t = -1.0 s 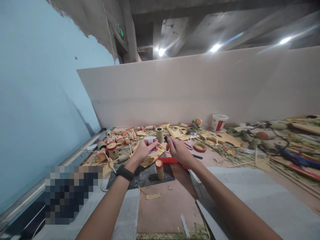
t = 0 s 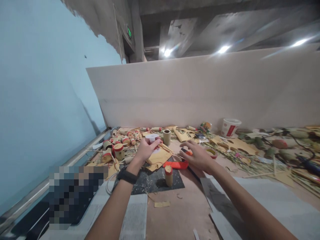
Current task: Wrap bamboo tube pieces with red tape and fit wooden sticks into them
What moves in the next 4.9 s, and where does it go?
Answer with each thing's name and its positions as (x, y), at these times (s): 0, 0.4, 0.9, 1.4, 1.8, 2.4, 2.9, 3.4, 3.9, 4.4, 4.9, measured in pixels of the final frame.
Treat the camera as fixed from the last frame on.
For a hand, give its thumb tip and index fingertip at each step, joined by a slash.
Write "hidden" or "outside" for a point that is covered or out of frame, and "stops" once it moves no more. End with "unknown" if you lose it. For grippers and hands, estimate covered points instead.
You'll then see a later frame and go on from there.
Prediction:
red utility knife: (175, 165) (175, 165) (193, 143) (180, 148) (180, 148) (179, 149) (178, 148) (178, 147) (174, 145) (201, 135) (183, 143)
orange utility knife: (188, 153) (198, 160) (216, 172) stops
white spool of red tape: (152, 139) (153, 139) (153, 140) (157, 142) (157, 143) (155, 143) (157, 142) (158, 146) (154, 143) (151, 143) (158, 145)
left hand: (164, 140)/(161, 140) (164, 141)/(161, 140) (164, 140)/(161, 140) (165, 141)/(163, 140) (166, 142)/(164, 140) (165, 140)/(163, 139) (166, 142)/(164, 141) (169, 144)/(165, 146) (165, 140)/(160, 146) (162, 140)/(156, 145) (170, 144)/(166, 150)
right hand: (181, 154)/(180, 150) (178, 168)/(176, 165) (195, 148)/(194, 143) (184, 154)/(179, 146) (184, 153)/(179, 146) (183, 154)/(178, 147) (182, 154)/(177, 147) (179, 152)/(176, 144) (175, 149)/(177, 146) (197, 140)/(198, 139) (176, 144)/(181, 151)

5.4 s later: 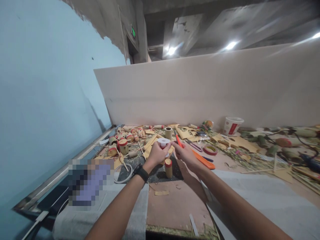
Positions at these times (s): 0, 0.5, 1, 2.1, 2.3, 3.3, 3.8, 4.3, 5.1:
red utility knife: (179, 141) (180, 139) (183, 139) (214, 135) (219, 134) (187, 139) (189, 139) (188, 139) (204, 134)
bamboo tube with red-taped rim: (169, 168) (169, 168) (169, 168) (169, 168) (169, 168) (169, 168) (169, 168) (169, 168) (170, 158)
left hand: (174, 145)/(170, 147) (175, 146)/(172, 148) (172, 145)/(170, 148) (167, 141)/(164, 147) (165, 145)/(162, 150) unknown

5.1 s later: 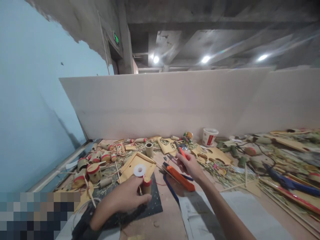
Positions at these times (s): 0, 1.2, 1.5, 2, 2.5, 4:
red utility knife: (182, 153) (177, 155) (176, 156) (155, 163) (153, 168) (149, 191)
white spool of red tape: (139, 172) (139, 172) (139, 172) (139, 172) (139, 172) (153, 153)
bamboo tube with red-taped rim: (146, 187) (161, 164) (163, 160) hidden hidden hidden

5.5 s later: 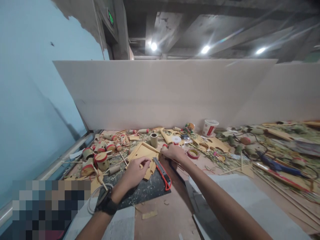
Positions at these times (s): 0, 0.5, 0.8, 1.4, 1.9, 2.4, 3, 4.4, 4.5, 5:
bamboo tube with red-taped rim: (165, 149) (149, 157) (147, 157) (155, 165) (155, 168) (156, 168) (156, 168) (155, 170) stops
right hand: (162, 150)/(167, 151) (150, 159)/(156, 166) (160, 156)/(161, 166) (167, 155)/(172, 169) (167, 160)/(172, 173) (163, 163)/(166, 174) (166, 167)/(171, 176) (161, 166)/(160, 168) stops

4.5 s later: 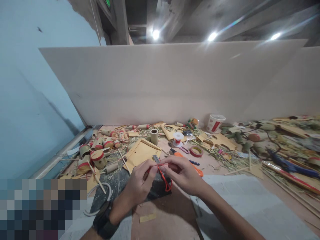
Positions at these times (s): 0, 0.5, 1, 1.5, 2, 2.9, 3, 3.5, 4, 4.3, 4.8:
bamboo tube with red-taped rim: (154, 172) (153, 174) (152, 175) (150, 179) (150, 178) (151, 177) (150, 175) (150, 174) (149, 177) stops
left hand: (157, 167)/(159, 174) (158, 168)/(159, 178) (156, 170)/(159, 175) (146, 170)/(153, 177) (147, 169)/(154, 176) (147, 169)/(153, 175) (147, 168)/(153, 175) (148, 165)/(153, 172) (148, 165)/(154, 176) (147, 165)/(152, 177) (147, 167)/(152, 179)
right hand: (161, 168)/(158, 168) (162, 167)/(159, 169) (161, 170)/(159, 171) (158, 181)/(156, 181) (159, 181)/(155, 181) (158, 180)/(154, 180) (157, 180)/(153, 180) (156, 177)/(151, 177) (152, 179)/(150, 179) (153, 177)/(152, 176) (155, 177)/(153, 176)

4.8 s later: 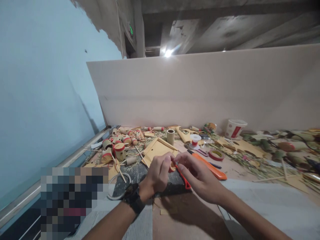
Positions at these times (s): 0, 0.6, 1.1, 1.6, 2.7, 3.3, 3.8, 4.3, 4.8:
left hand: (170, 155)/(174, 169) (169, 155)/(174, 167) (169, 154)/(175, 167) (170, 155)/(175, 168) (170, 156)/(174, 169) (170, 154)/(174, 168) (174, 159)/(174, 172) (179, 162)/(178, 173) (171, 157)/(176, 169)
right hand: (179, 165)/(176, 165) (176, 168)/(174, 165) (175, 168)/(180, 173) (176, 167)/(176, 170) (175, 169)/(173, 171) (178, 165)/(174, 161) (176, 165)/(173, 159) (179, 161)/(175, 157) (179, 164)/(174, 160)

